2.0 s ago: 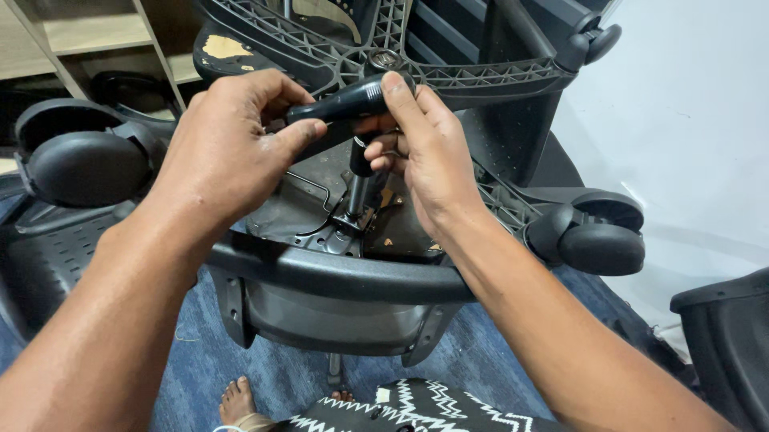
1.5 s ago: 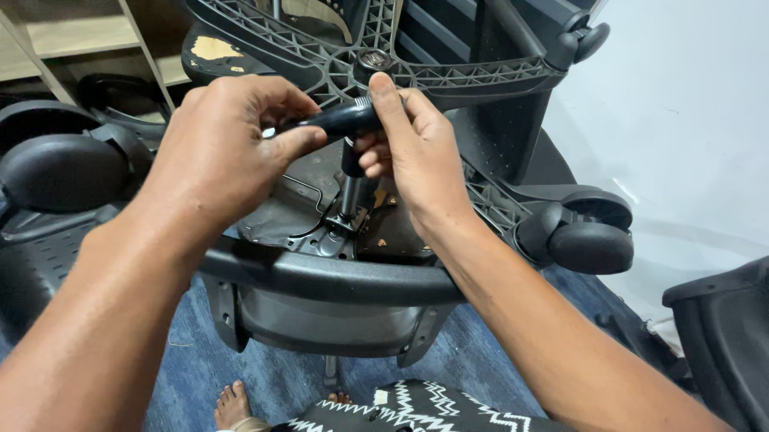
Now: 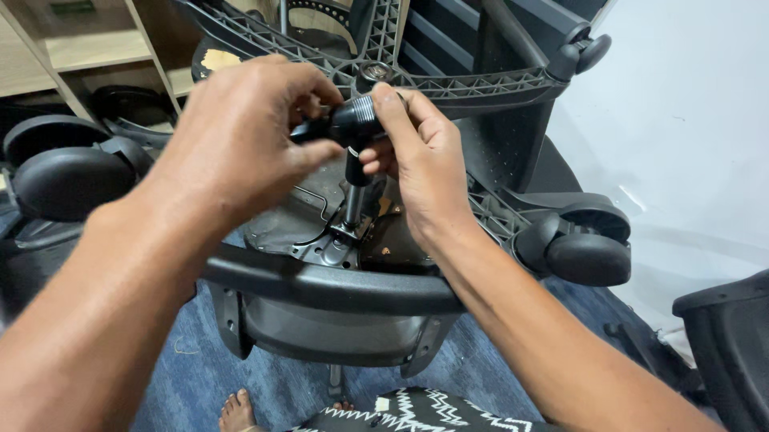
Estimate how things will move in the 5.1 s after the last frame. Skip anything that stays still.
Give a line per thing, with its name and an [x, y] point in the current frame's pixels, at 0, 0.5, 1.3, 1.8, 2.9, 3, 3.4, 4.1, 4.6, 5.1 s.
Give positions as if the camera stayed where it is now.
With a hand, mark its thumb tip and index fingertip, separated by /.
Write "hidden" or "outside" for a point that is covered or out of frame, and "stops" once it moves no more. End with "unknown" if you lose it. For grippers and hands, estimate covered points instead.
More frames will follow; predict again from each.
black-handled screwdriver: [340, 124] [334, 123] [333, 133] [338, 135] [333, 127] [332, 128] [331, 123] [325, 129] [330, 136] [334, 129]
left hand: [338, 147]/[330, 93] [331, 160]/[323, 103] [311, 146]/[300, 140] [325, 155]/[309, 119] [305, 151]/[303, 114] [303, 149]/[299, 121] [316, 148]/[306, 107] [308, 145]/[302, 120] [309, 152]/[297, 132] [312, 149]/[306, 117]
right hand: [382, 91]/[364, 101] [377, 86]/[362, 111] [372, 93]/[350, 109] [378, 96]/[364, 128] [375, 95]/[366, 118] [371, 90]/[361, 95] [370, 90]/[359, 106] [367, 93]/[354, 95] [375, 98]/[354, 118] [380, 97]/[364, 116]

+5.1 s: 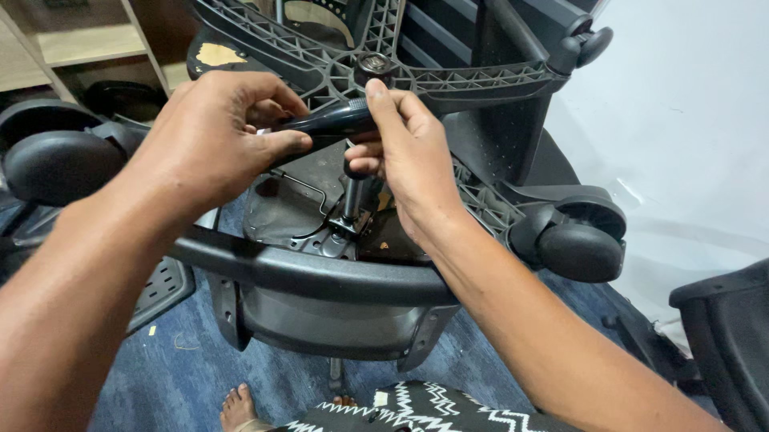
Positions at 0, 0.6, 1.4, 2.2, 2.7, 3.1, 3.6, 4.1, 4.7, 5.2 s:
black-handled screwdriver: [329, 121] [339, 121] [325, 113] [262, 33] [259, 14] [248, 19] [263, 29] [249, 6] [253, 6] [260, 12]
black five-star chair base with casters: [374, 67] [374, 67] [349, 60] [251, 75] [313, 55] [365, 51] [409, 77] [448, 62] stops
left hand: [307, 141]/[301, 109] [324, 134]/[319, 96] [310, 114]/[304, 132] [272, 75]/[247, 22] [253, 75]/[237, 35] [249, 84]/[230, 52] [267, 79]/[267, 55] [261, 94]/[266, 46] [275, 86]/[271, 48] [269, 104]/[275, 102]
right hand: [375, 89]/[359, 108] [373, 84]/[354, 118] [362, 84]/[346, 82] outside/[320, 21] outside [304, 2]/outside outside [254, 21]/outside [257, 24]/[234, 21] [274, 41]/[243, 10]

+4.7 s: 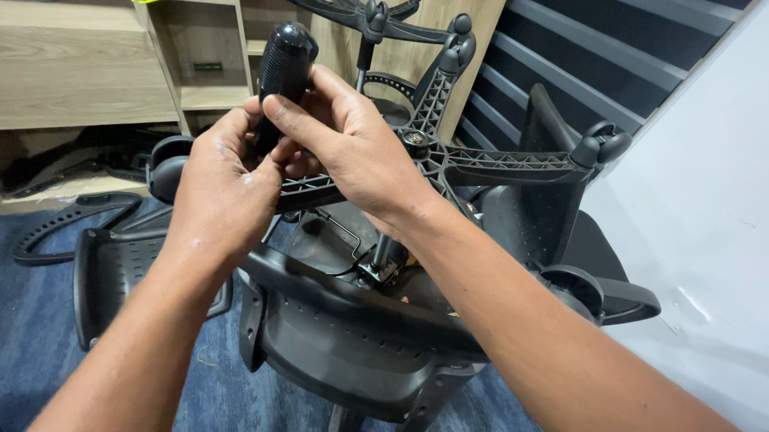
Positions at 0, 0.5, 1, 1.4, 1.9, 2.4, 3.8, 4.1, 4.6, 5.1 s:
black-handled screwdriver: [280, 90] [284, 95] [292, 63] [308, 84] [395, 143] [394, 164] [392, 171] [393, 171] [388, 175] [401, 173]
left hand: [290, 145]/[293, 117] [283, 157]/[290, 156] [334, 120]/[336, 95] [319, 135]/[333, 117] [340, 157]/[349, 145] [366, 177]/[365, 151] [365, 169]/[364, 162] [368, 186]/[363, 166] [374, 196]/[372, 162] [376, 178]/[372, 172]
right hand: [273, 104]/[263, 99] [282, 117]/[269, 93] [291, 90]/[284, 53] [314, 128]/[318, 72] [433, 131]/[442, 117] [422, 142]/[433, 143] [428, 158]/[425, 146] [431, 148]/[423, 165] [423, 156]/[430, 152] [427, 162]/[440, 156]

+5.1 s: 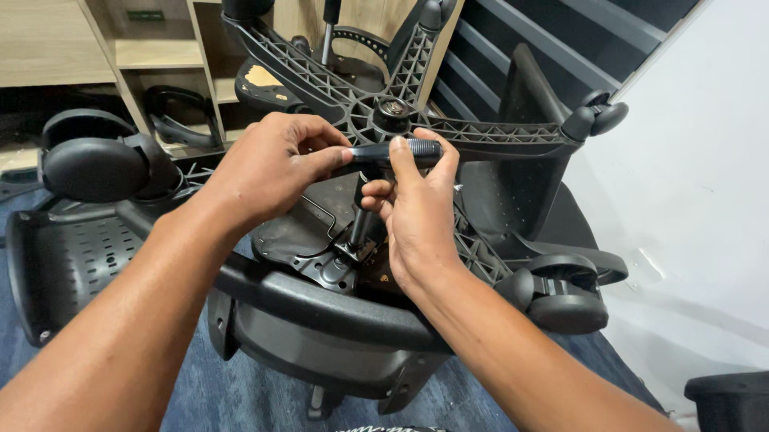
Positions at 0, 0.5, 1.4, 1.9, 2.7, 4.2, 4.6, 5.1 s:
black-handled screwdriver: [373, 155] [369, 153] [370, 157] [357, 168] [348, 164] [360, 146] [362, 145] [350, 142]
black five-star chair base with casters: [392, 113] [383, 115] [362, 107] [357, 105] [352, 103] stops
left hand: [345, 162]/[340, 154] [345, 174]/[338, 141] [345, 177]/[342, 148] [334, 190]/[332, 158] [326, 187]/[319, 160] [328, 174]/[323, 148] [334, 175]/[328, 141] [338, 175]/[332, 140]
right hand: [400, 143]/[415, 134] [396, 137]/[406, 141] [410, 130]/[414, 138] [405, 144]/[395, 167] [403, 154]/[398, 138] [396, 111]/[390, 133] [406, 100]/[393, 132] [411, 99]/[398, 115]

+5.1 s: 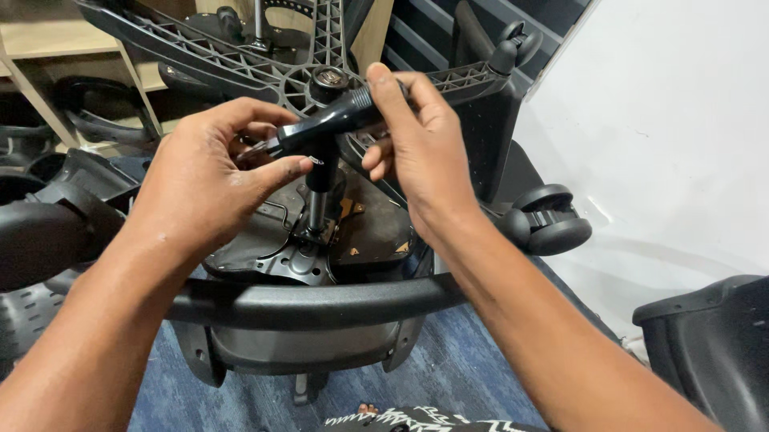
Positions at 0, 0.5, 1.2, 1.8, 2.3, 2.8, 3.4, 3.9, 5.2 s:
left hand: [312, 162]/[298, 125] [302, 162]/[281, 111] [286, 148]/[291, 134] [291, 154]/[288, 150] [290, 159]/[283, 132] [287, 155]/[284, 116] [287, 154]/[277, 114] [289, 145]/[287, 120] [288, 161]/[283, 129]
right hand: [379, 70]/[365, 90] [372, 70]/[358, 86] [366, 80]/[351, 112] [364, 74]/[345, 114] [362, 68]/[353, 103] [366, 83]/[352, 77] [360, 79]/[349, 76] [365, 76]/[352, 70] [352, 70]/[346, 104]

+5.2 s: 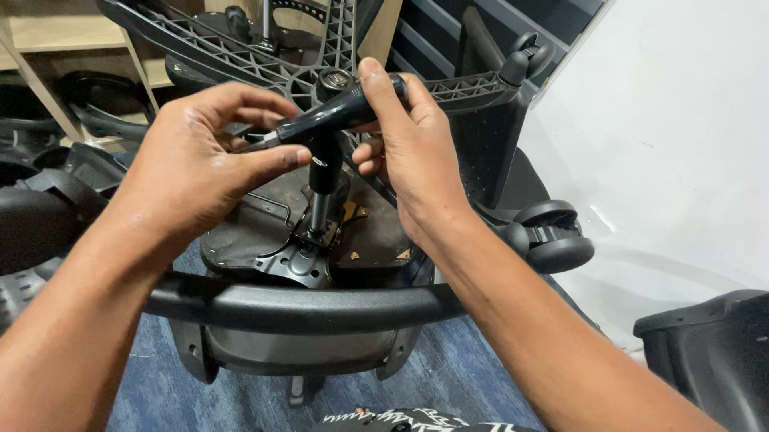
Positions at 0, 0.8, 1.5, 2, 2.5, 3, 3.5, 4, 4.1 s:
black-handled screwdriver: [327, 118] [324, 130] [327, 110] [332, 116] [333, 108] [342, 118] [346, 124] [345, 122] [349, 118]
left hand: [300, 155]/[296, 123] [286, 130]/[297, 140] [293, 139]/[293, 159] [293, 134]/[296, 133] [287, 136]/[292, 132] [309, 135]/[311, 131] [315, 144]/[318, 133] [321, 150]/[315, 126] [315, 140]/[314, 143]
right hand: [370, 68]/[360, 101] [368, 87]/[351, 92] [365, 82]/[364, 54] [384, 97]/[370, 61] [389, 87]/[367, 64] [401, 75]/[367, 98] [399, 77]/[374, 103] [401, 66]/[385, 111] [401, 73]/[375, 92]

